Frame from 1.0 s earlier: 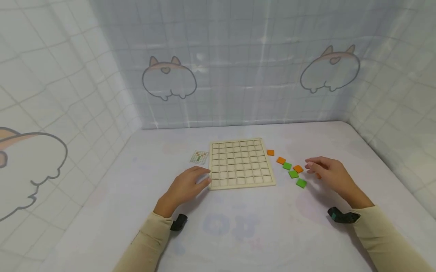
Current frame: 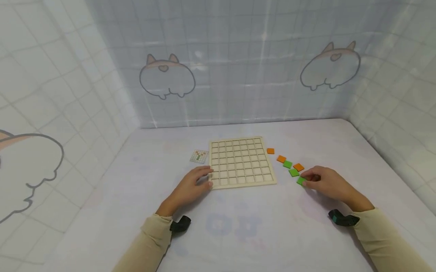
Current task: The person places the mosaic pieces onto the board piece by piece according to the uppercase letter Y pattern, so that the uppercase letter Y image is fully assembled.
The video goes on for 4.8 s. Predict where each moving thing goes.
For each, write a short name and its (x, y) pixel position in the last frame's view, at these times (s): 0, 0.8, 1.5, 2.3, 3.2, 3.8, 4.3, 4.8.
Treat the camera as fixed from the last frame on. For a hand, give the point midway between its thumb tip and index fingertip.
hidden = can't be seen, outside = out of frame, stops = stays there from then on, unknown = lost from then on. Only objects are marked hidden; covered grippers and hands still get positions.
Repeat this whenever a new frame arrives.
green square mosaic tile: (301, 181) (301, 181) (303, 180) (293, 173) (273, 164) (262, 162) (251, 161) (244, 165)
right hand: (297, 182) (297, 183) (297, 182) (288, 175) (266, 167) (256, 163) (245, 161) (239, 165)

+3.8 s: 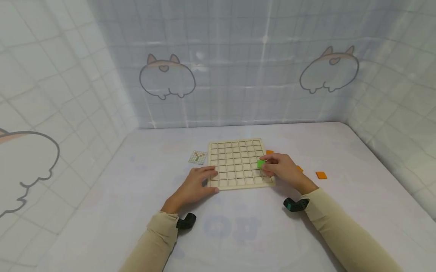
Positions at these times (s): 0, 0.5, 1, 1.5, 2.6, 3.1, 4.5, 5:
green square mosaic tile: (262, 164) (250, 163) (244, 167) (242, 171) stops
right hand: (256, 165) (244, 162) (239, 166) (235, 171) stops

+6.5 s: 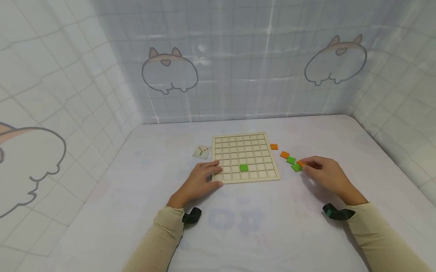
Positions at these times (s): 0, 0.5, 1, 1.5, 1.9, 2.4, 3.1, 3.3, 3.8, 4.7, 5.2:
green square mosaic tile: (296, 167) (296, 167) (296, 167) (296, 166) (295, 165) (296, 167) (295, 169) (296, 169) (296, 167) (293, 164) (285, 165)
right hand: (298, 166) (298, 170) (295, 168) (293, 167) (291, 167) (293, 169) (292, 170) (291, 169) (291, 167) (288, 165) (280, 166)

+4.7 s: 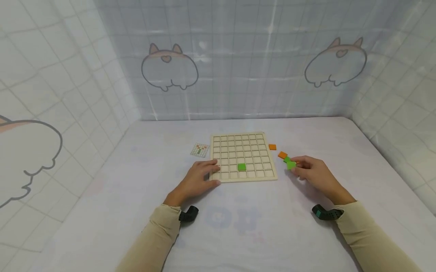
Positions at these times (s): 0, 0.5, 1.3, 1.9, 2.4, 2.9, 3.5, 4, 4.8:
green square mosaic tile: (291, 165) (283, 165) (261, 161) (253, 157) (249, 154) (244, 155) (242, 158) stops
right hand: (286, 166) (278, 166) (256, 161) (247, 157) (244, 153) (239, 155) (236, 158) stops

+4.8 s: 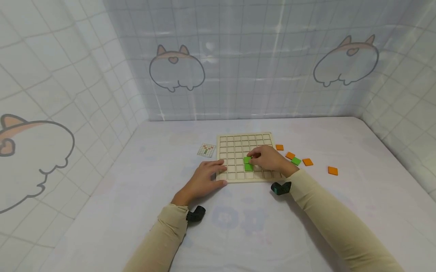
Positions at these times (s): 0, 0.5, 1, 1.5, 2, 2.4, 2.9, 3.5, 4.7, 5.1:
green square mosaic tile: (296, 161) (296, 161) (296, 161) (296, 161) (296, 161) (296, 161) (296, 161) (295, 160) (298, 152) (294, 152)
right hand: (242, 159) (244, 159) (269, 155) (296, 149) (298, 152) (295, 157) (292, 160) (292, 160) (293, 151) (289, 150)

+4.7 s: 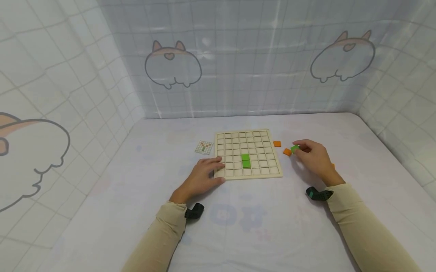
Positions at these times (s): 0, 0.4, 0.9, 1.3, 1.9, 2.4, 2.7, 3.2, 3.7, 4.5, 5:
green square mosaic tile: (295, 149) (291, 149) (286, 150) (282, 152) (276, 153) (266, 148) (261, 148) (256, 146) (250, 146) (247, 149) (247, 150)
right hand: (290, 147) (286, 147) (280, 150) (277, 153) (270, 153) (259, 148) (255, 149) (250, 146) (244, 145) stops

